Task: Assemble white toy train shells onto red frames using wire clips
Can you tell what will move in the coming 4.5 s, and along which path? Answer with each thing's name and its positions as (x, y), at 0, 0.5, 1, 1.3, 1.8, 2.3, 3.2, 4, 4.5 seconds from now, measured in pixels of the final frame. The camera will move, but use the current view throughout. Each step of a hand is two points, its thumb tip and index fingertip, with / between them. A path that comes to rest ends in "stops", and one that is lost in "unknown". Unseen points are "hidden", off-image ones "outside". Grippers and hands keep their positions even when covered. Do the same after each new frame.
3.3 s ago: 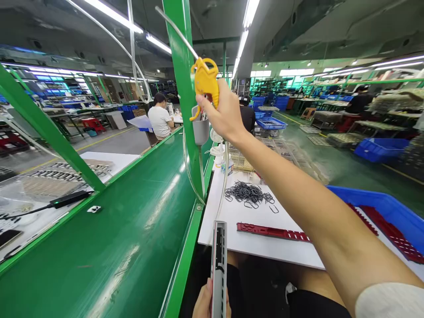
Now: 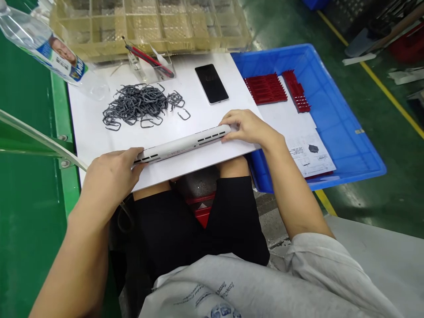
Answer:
white toy train shell: (184, 146) (187, 173) (207, 230) (206, 240) (211, 249) (195, 255) (196, 275) (211, 238) (199, 237)
right hand: (219, 142)/(218, 133) (233, 150)/(239, 156) (249, 195)/(252, 206) (245, 207)/(245, 200) (191, 273)/(191, 250) (178, 274)/(188, 242) outside/(166, 286) (196, 246)/(182, 232) (183, 260)/(185, 226)

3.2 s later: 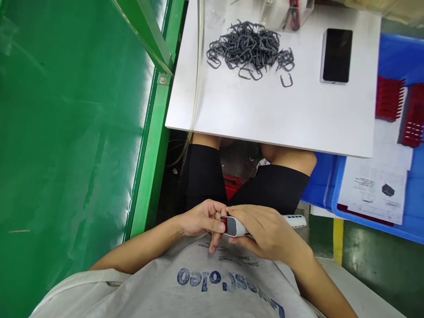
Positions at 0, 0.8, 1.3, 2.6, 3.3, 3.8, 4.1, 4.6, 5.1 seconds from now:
white toy train shell: (258, 224) (263, 207) (256, 199) (234, 195) (245, 199) (238, 228) (230, 199) (215, 179) (212, 174)
left hand: (225, 228)/(224, 225) (228, 214)/(225, 187) (220, 203)/(227, 184) (234, 206)/(233, 182) (238, 212)/(229, 202) (246, 238)/(238, 233) (241, 211)/(240, 204) (232, 178)/(226, 179) (223, 163)/(227, 175)
right hand: (230, 239)/(227, 217) (241, 205)/(236, 187) (231, 208)/(239, 185) (235, 212)/(247, 187) (269, 199)/(261, 192) (272, 231)/(267, 207) (266, 200)/(257, 161) (296, 89)/(294, 91) (294, 88)/(293, 85)

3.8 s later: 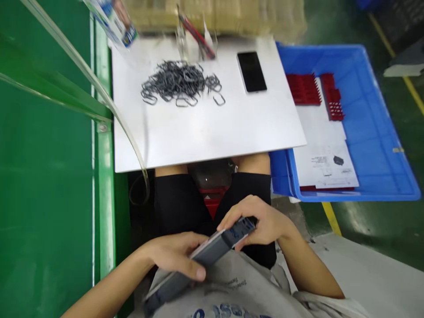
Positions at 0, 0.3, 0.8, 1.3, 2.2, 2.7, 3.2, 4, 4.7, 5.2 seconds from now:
white toy train shell: (201, 262) (183, 236) (172, 215) (167, 210) (177, 203) (187, 199) (187, 210) (199, 216) (206, 218) (206, 215)
dark U-shaped wire clip: (219, 99) (219, 99) (219, 99) (219, 99) (219, 99) (204, 126) (181, 192) hidden hidden hidden
left hand: (209, 272)/(211, 261) (198, 244)/(206, 229) (184, 211)/(188, 207) (173, 197)/(186, 204) (180, 227)/(184, 212) (195, 211)/(191, 209) (200, 222)/(196, 217) (205, 231)/(201, 228) (204, 232)/(199, 229) (205, 226)/(200, 226)
right hand: (232, 254)/(223, 228) (211, 228)/(194, 191) (226, 106)/(227, 107) (224, 105)/(223, 103) (224, 101)/(221, 107) (209, 137)/(201, 130) (198, 193)/(174, 187) (217, 210)/(203, 199) (229, 220)/(211, 206) (212, 213)/(207, 185)

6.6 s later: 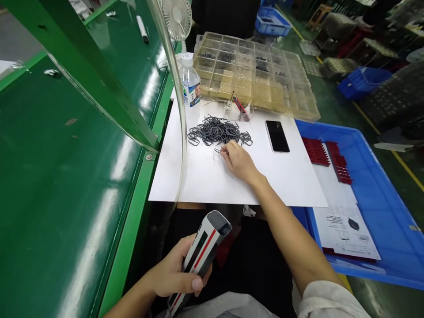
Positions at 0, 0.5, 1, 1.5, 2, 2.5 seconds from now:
white toy train shell: (197, 261) (208, 255) (216, 245) (216, 244) (221, 254) (227, 262)
dark U-shaped wire clip: (219, 151) (230, 177) (227, 180) (229, 178) (242, 241) hidden
left hand: (201, 292)/(208, 258) (214, 269)/(215, 256) (221, 262)/(215, 256) (220, 261)/(213, 257) (222, 270)/(215, 262) (226, 278)/(218, 270)
right hand: (223, 152)/(220, 155) (245, 162)/(242, 165) (231, 182)/(226, 182) (226, 177)/(228, 176) (251, 248)/(236, 236) (253, 267)/(241, 247)

